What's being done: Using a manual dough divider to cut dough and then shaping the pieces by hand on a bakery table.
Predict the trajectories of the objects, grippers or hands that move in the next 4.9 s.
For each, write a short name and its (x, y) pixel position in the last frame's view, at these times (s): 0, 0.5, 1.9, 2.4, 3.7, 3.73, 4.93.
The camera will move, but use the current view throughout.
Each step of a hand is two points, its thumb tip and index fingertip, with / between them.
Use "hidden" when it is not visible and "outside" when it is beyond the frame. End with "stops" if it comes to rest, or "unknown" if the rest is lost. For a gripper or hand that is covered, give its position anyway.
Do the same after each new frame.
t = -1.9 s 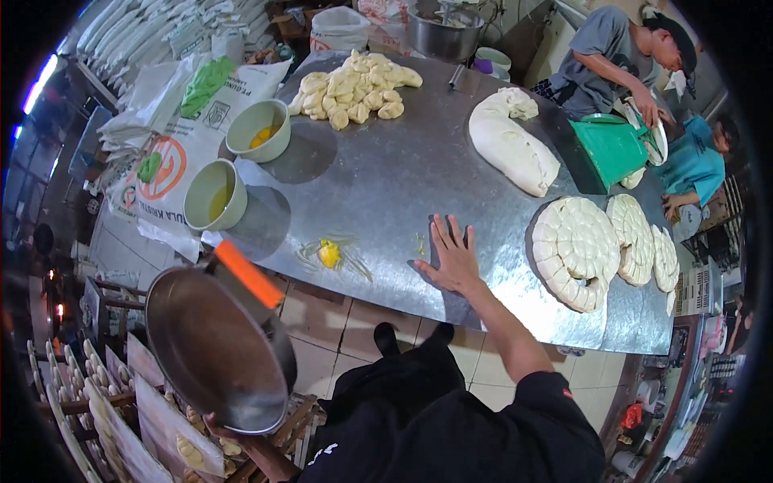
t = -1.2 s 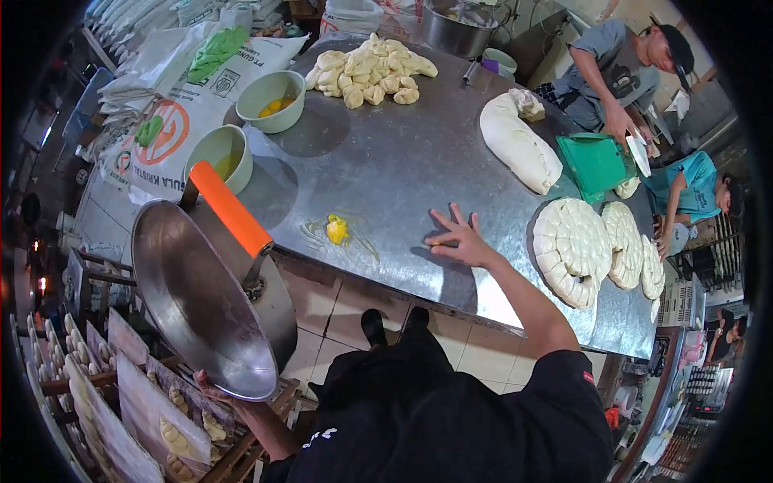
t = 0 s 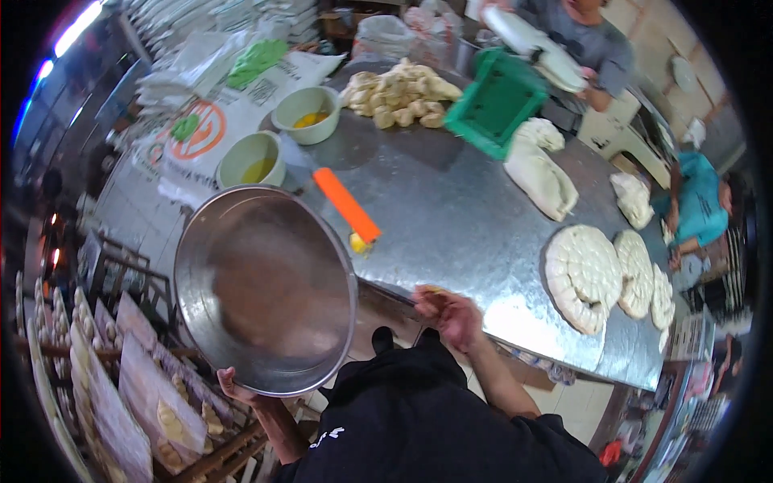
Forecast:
round metal pan with orange handle: (266, 290) (468, 288) (487, 279) (490, 283) (496, 285) (473, 277) (417, 242)
left hand: (227, 368)/(230, 346) (400, 289)/(401, 261) (429, 267)/(430, 247) (432, 268)/(434, 249) (431, 236)/(433, 226) (427, 236)/(429, 227) (388, 222)/(385, 215)
right hand: (461, 295)/(426, 289) (615, 363)/(598, 323) (461, 306)/(479, 284) (447, 311)/(466, 285) (492, 289)/(494, 269) (503, 303)/(506, 285) (603, 364)/(612, 362)

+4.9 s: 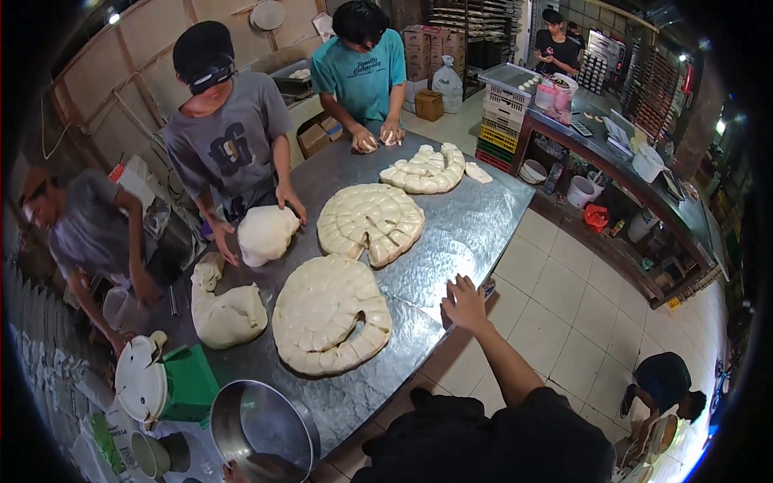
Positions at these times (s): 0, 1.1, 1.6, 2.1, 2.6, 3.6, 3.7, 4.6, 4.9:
round metal pan with orange handle: (263, 435) (273, 420) (274, 413) (267, 416) (276, 411) (253, 415) stops
large lump of pale dough: (267, 233) (267, 233) (267, 233) (311, 392) (308, 402) (298, 420) (294, 417) (292, 417) (286, 421)
left hand: (233, 458)/(229, 455) (236, 457)/(243, 458) (236, 456)/(231, 454) (230, 440)/(231, 429) (236, 435)/(241, 432) (289, 413)/(271, 389) (285, 410)/(273, 385) (265, 369)/(258, 348) (285, 388)/(276, 365)
right hand: (445, 301)/(452, 282) (411, 280)/(412, 274) (280, 376)/(275, 367) (252, 430)/(241, 409) (247, 407)/(252, 406) (282, 451)/(266, 445) (277, 451)/(261, 444) (270, 415)/(258, 408) (277, 428)/(255, 399)

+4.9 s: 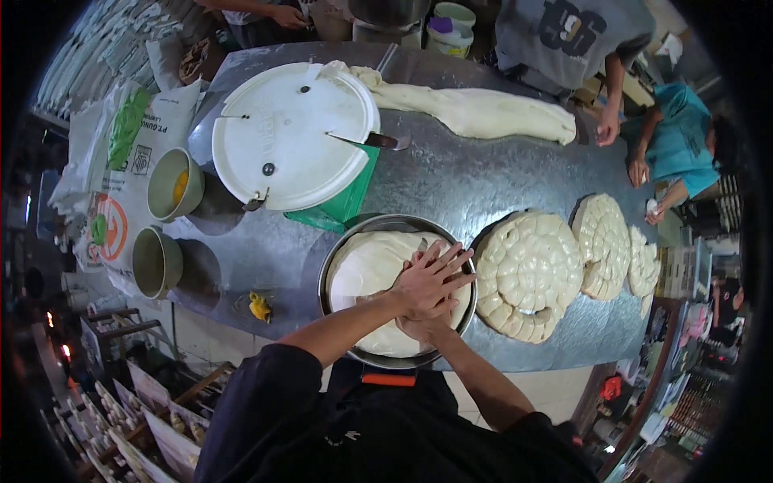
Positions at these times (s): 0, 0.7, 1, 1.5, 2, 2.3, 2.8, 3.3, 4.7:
round metal pan with orange handle: (397, 291) (397, 291) (397, 291) (397, 291) (397, 291) (397, 291) (397, 291) (404, 271) (451, 473)
large lump of pale dough: (394, 291) (405, 289) (407, 285) (398, 286) (410, 286) (407, 281) (412, 290) (406, 295) (453, 473)
left hand: (456, 296)/(474, 270) (418, 277)/(431, 245) (414, 277)/(426, 249) (392, 263)/(400, 250) (412, 224)/(416, 237) (408, 265)/(402, 231) (397, 235)/(407, 227) (334, 246)/(333, 229) (478, 482)/(465, 480)
right hand: (394, 305)/(409, 263) (372, 291)/(367, 266) (377, 315)/(366, 280) (396, 318)/(386, 303) (417, 264)/(402, 249) (405, 286)/(421, 248) (433, 303)/(440, 286) (379, 321)/(389, 285) (466, 449)/(469, 447)

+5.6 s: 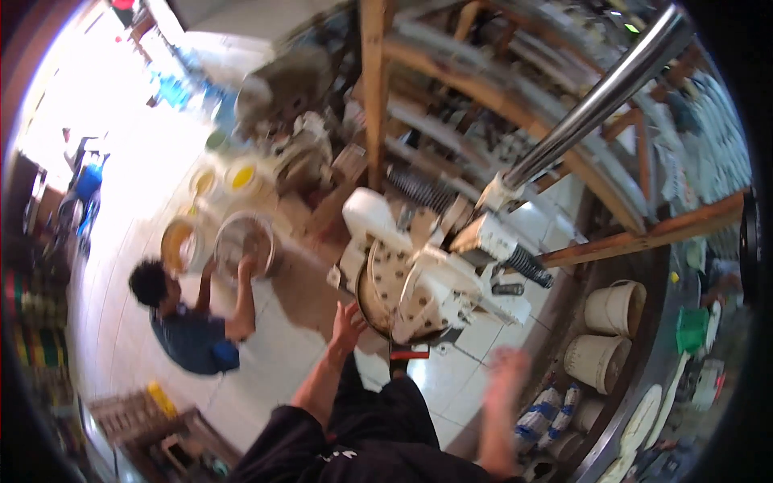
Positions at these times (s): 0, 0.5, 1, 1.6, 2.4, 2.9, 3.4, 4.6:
round metal pan with orange handle: (405, 296) (441, 295) stops
long steel dough divider lever: (598, 103) (598, 103) (502, 449) (403, 347) (379, 212) (424, 237) (467, 236) (574, 68)
left hand: (340, 302)/(355, 301) (366, 273)/(382, 278) (499, 354)/(537, 449) (404, 435)/(399, 425) (384, 356)/(377, 358) (383, 384)/(375, 384) outside unknown

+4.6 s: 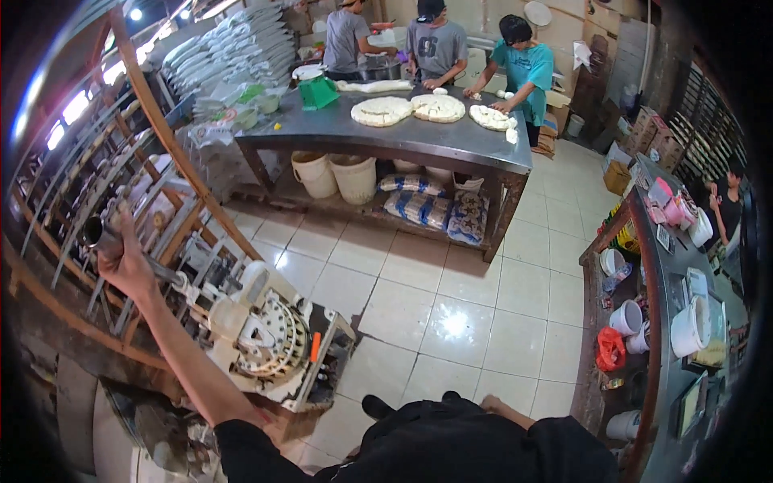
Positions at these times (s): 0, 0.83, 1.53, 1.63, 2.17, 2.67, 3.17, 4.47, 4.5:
long steel dough divider lever: (135, 258) (112, 250) (133, 279) (135, 281) (135, 278) (137, 285) (134, 277) (112, 310) (113, 310)
left hand: (117, 215)/(124, 224) (64, 194)/(60, 180) (96, 234)/(95, 243) (96, 235)/(98, 242) (98, 234)/(101, 241) (97, 240)/(102, 247) (96, 250)/(90, 249) (332, 461)/(336, 464) (331, 459)/(335, 462)
right hand: (477, 410)/(483, 410) (343, 356)/(345, 357) (318, 350)/(319, 355) (317, 349)/(317, 355) (318, 351)/(317, 356) (319, 353)/(317, 358) (318, 340)/(319, 346) (330, 366)/(329, 370) (333, 369)/(332, 372)

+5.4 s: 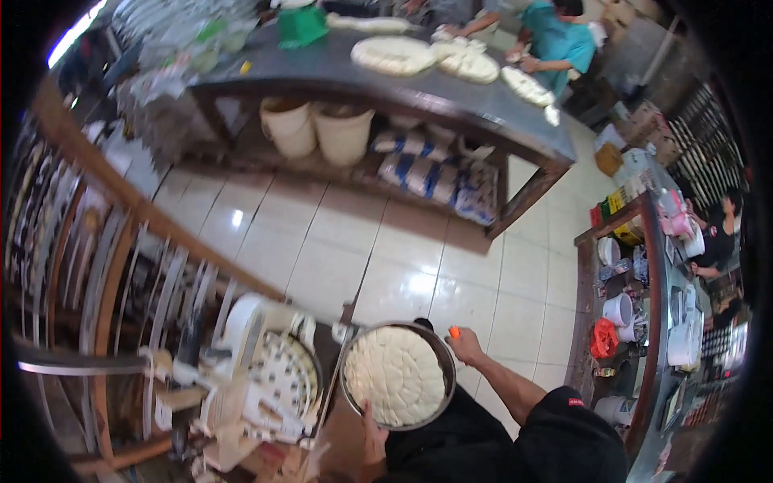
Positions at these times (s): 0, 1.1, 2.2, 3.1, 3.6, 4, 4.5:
round metal pan with orange handle: (397, 376) (526, 62) (571, 70) (592, 118) (412, 257) (367, 351) (337, 378)
large lump of pale dough: (395, 376) (523, 91) (518, 105) stops
left hand: (367, 402)/(372, 394) (326, 280)/(329, 287) (344, 236)/(344, 240) (409, 289)/(411, 293) (386, 332)/(398, 306) (362, 397)/(365, 390) (357, 426)/(368, 413)
right hand: (446, 337)/(454, 336) (544, 76)/(551, 77) (593, 86)/(603, 93) (639, 125)/(641, 122) (441, 192)/(451, 193) (397, 300)/(404, 299) (378, 350)/(382, 355)

